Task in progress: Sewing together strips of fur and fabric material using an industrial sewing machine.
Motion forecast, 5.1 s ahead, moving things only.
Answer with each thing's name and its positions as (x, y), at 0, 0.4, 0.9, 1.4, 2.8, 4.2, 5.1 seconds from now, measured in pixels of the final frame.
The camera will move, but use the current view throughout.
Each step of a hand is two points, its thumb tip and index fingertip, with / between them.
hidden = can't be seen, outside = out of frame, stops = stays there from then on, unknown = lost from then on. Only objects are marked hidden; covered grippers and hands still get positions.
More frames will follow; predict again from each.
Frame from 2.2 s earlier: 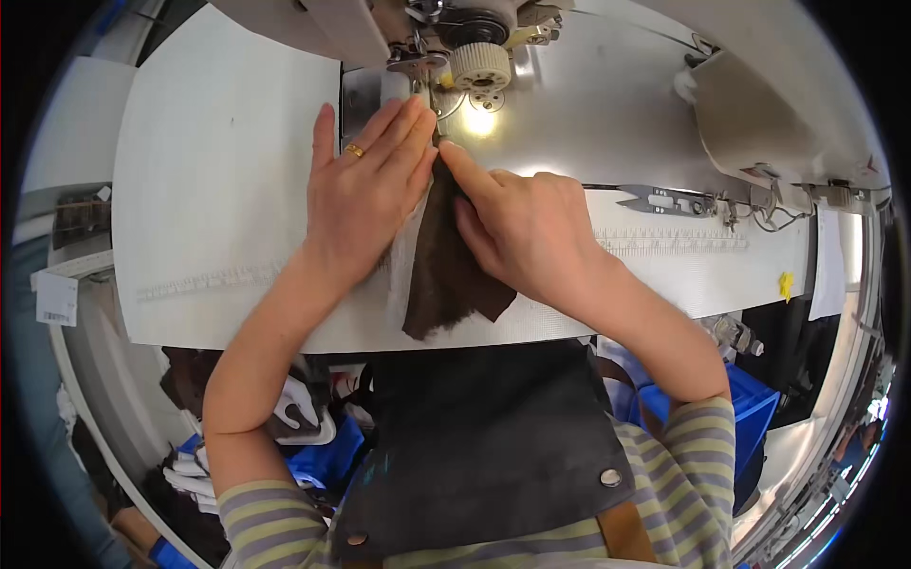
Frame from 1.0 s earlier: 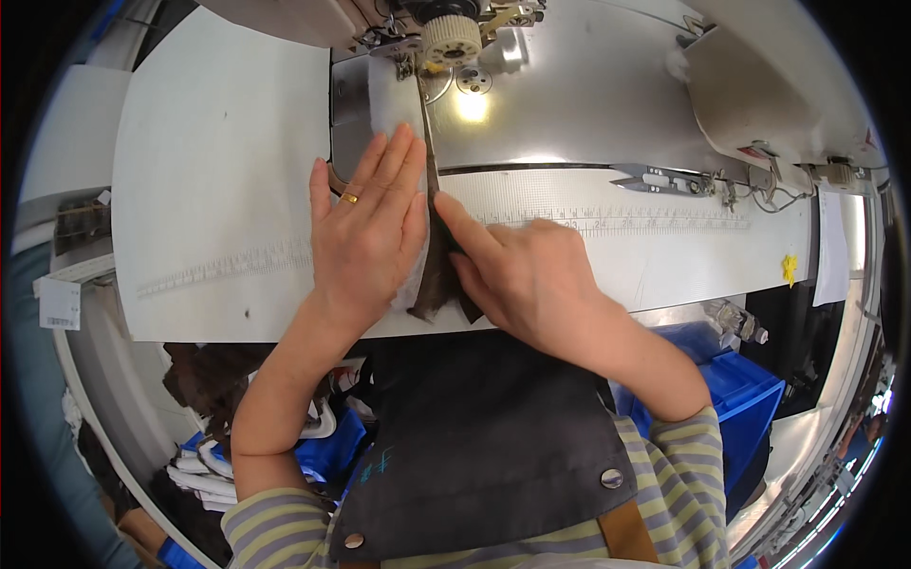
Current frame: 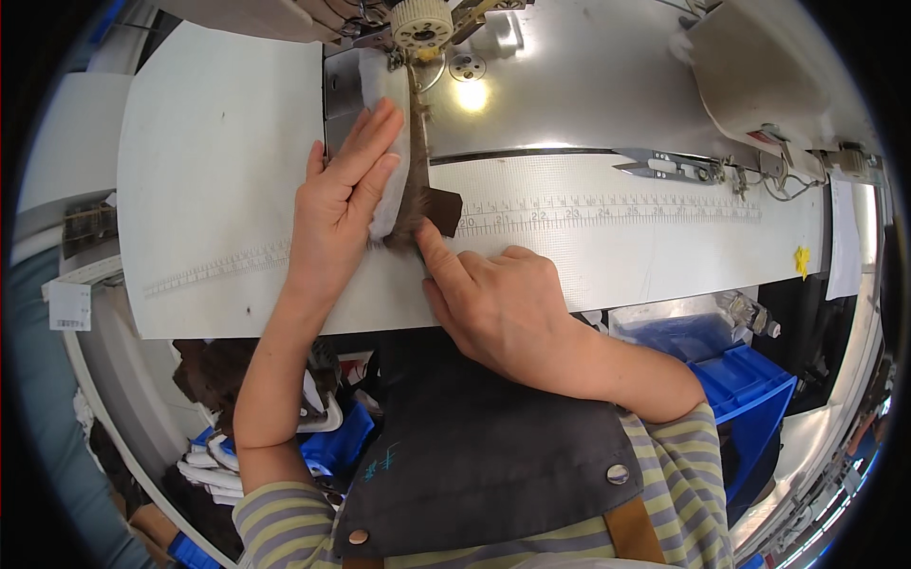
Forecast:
brown fur strip sewn into a white-backed tube: (401, 154) (401, 156) (406, 155) (402, 143) (407, 112) (391, 91) (389, 78)
green-handled awl: hidden (531, 250) (362, 304) (518, 194) hidden (523, 221) (472, 99)
left hand: (391, 161)/(401, 118) (390, 161)/(397, 119) (399, 171)/(406, 116) (405, 177)/(410, 126) (400, 131)/(410, 88) (382, 183)/(411, 135) (387, 158)/(406, 120)
right hand: (444, 286)/(428, 229) (546, 282)/(530, 219) (399, 289)/(405, 285) (552, 229)/(538, 180) (457, 181)/(439, 126) (537, 259)/(507, 200) (510, 114)/(490, 85)

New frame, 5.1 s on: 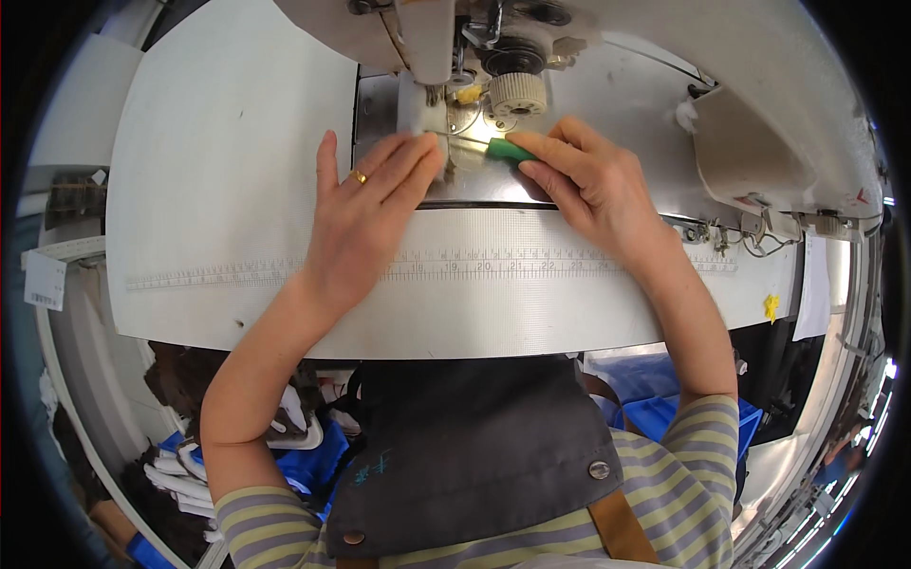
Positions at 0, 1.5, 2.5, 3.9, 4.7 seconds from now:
brown fur strip sewn into a white-backed tube: (424, 114) hidden (183, 497) hidden hidden
green-handled awl: (500, 148) (636, 140) (631, 123) stops
ribbed brown fur strip with white backing: hidden hidden hidden (664, 349) (413, 264)
left hand: (410, 192)/(435, 158) (341, 57)/(359, 52) (221, 516)/(212, 520) (533, 358)/(555, 307) (261, 207)/(262, 184)
right hand: (532, 167)/(518, 138) (648, 160)/(646, 136) (649, 125)/(647, 104) (703, 266)/(678, 191) (590, 224)/(596, 190)

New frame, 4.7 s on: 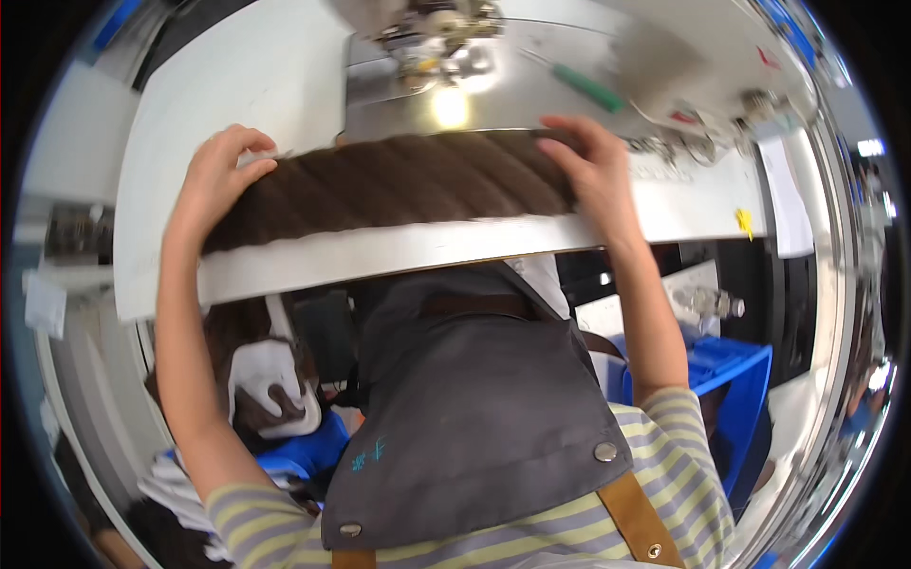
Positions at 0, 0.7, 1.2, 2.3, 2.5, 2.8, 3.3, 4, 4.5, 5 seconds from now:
ribbed brown fur strip with white backing: (399, 181) (336, 157) stops
brown ribbon: (477, 304) (581, 341) (648, 387) (589, 289) (601, 286) (599, 299) (581, 299) (576, 309) (583, 289) (520, 256)
metal thread snips: hidden (599, 137) (599, 137) hidden hidden hidden (702, 306) hidden hidden (702, 169)
left hand: (272, 161)/(273, 146) (515, 280)/(537, 262) (650, 387)/(639, 390) (657, 296)/(641, 296) (672, 300)/(654, 300) (671, 309)/(658, 300) (660, 295)/(649, 289) (652, 300)/(651, 296) (655, 253)/(644, 251) (530, 222)/(532, 207)
right hand: (541, 143)/(542, 120) (699, 410)/(697, 406) (713, 239)/(714, 231) (623, 158)/(633, 152) (594, 131)/(599, 120) (614, 175)/(617, 169) (718, 302)/(712, 292) (662, 310)/(679, 298) (686, 247)/(703, 244) (572, 242)/(602, 208)

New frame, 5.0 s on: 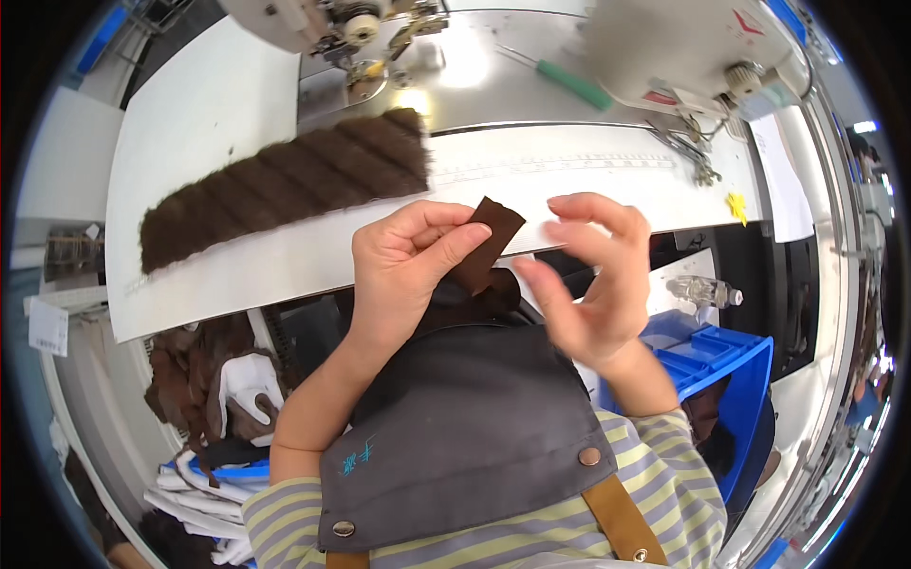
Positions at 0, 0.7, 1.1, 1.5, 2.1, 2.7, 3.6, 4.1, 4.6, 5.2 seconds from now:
ribbed brown fur strip with white backing: (285, 182) (285, 182) (283, 184) (271, 186) (257, 193) (241, 188) (245, 160) (240, 155) (239, 153) (230, 139)
brown ribbon: (480, 263) (437, 255) (280, 340) (138, 250) (238, 229) (234, 258) (249, 245) (250, 244) (251, 243) (277, 237)
left hand: (473, 232)/(477, 214) (422, 228)/(422, 200) (136, 298)/(139, 269) (252, 128)/(254, 130) (346, 130)/(336, 135) (326, 136)/(326, 122) (333, 124)/(346, 102) (335, 113)/(349, 96) (336, 113)/(345, 99) (343, 90)/(352, 82)
right hand: (518, 252)/(543, 214) (452, 231)/(452, 231) (451, 192)/(441, 157) (393, 182)/(375, 163) (385, 183)/(359, 169) (385, 159)/(357, 141) (395, 123)/(363, 105) (403, 108)/(367, 90) (398, 116)/(371, 102) (472, 130)/(454, 117)

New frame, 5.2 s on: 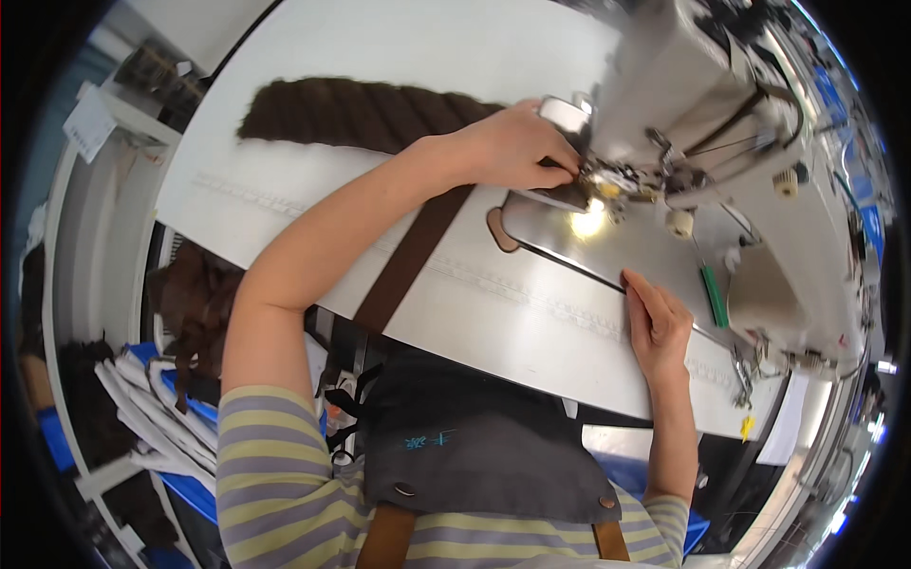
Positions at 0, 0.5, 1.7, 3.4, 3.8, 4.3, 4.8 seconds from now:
ribbed brown fur strip with white backing: (406, 117) (315, 145) (594, 385) (558, 409) (560, 415) (556, 414) (443, 371)
brown ribbon: (410, 259) (359, 251) (597, 377) hidden hidden hidden (519, 393)
left hand: (559, 177)/(565, 171) (387, 104)/(368, 96) (577, 318)/(579, 324) (537, 379)/(550, 363) (530, 383)/(545, 364) (536, 371)/(545, 319) (485, 229)/(511, 193)
right hand: (631, 289)/(628, 273) (632, 285)/(629, 270) (645, 387)/(668, 372) (550, 384)/(571, 384) (559, 385)/(578, 389) (549, 382)/(570, 385) (492, 306)/(487, 283)

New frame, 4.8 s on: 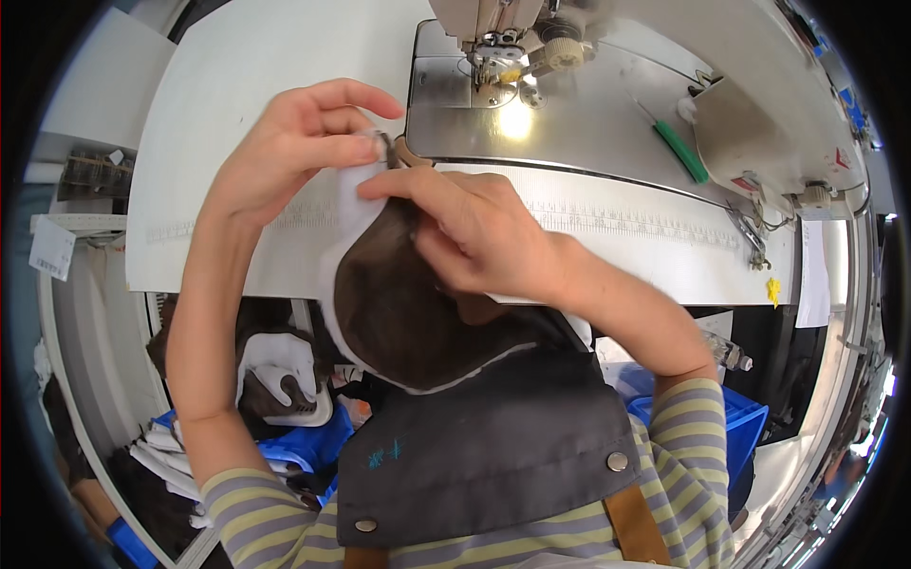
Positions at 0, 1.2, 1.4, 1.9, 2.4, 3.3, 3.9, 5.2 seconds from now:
ribbed brown fur strip with white backing: (384, 306) (441, 217) (444, 213) (445, 212) (448, 212) (457, 306) (447, 335) (456, 316)
brown ribbon: (477, 306) (521, 249) (523, 245) (524, 243) (523, 243) (567, 220) (458, 318) (502, 352)
left hand: (374, 147)/(395, 108) (424, 124)/(461, 97) (426, 117)/(462, 93) (437, 103)/(464, 86) (443, 99)/(460, 87) (424, 304)/(444, 275) (456, 345)/(461, 337) (398, 230)/(394, 251)
right hand: (413, 221)/(391, 197) (493, 134)/(489, 119) (495, 128)/(494, 116) (504, 122)/(489, 102) (499, 121)/(501, 115) (584, 252)/(574, 243) (533, 297)/(522, 291) (461, 307)/(445, 311)

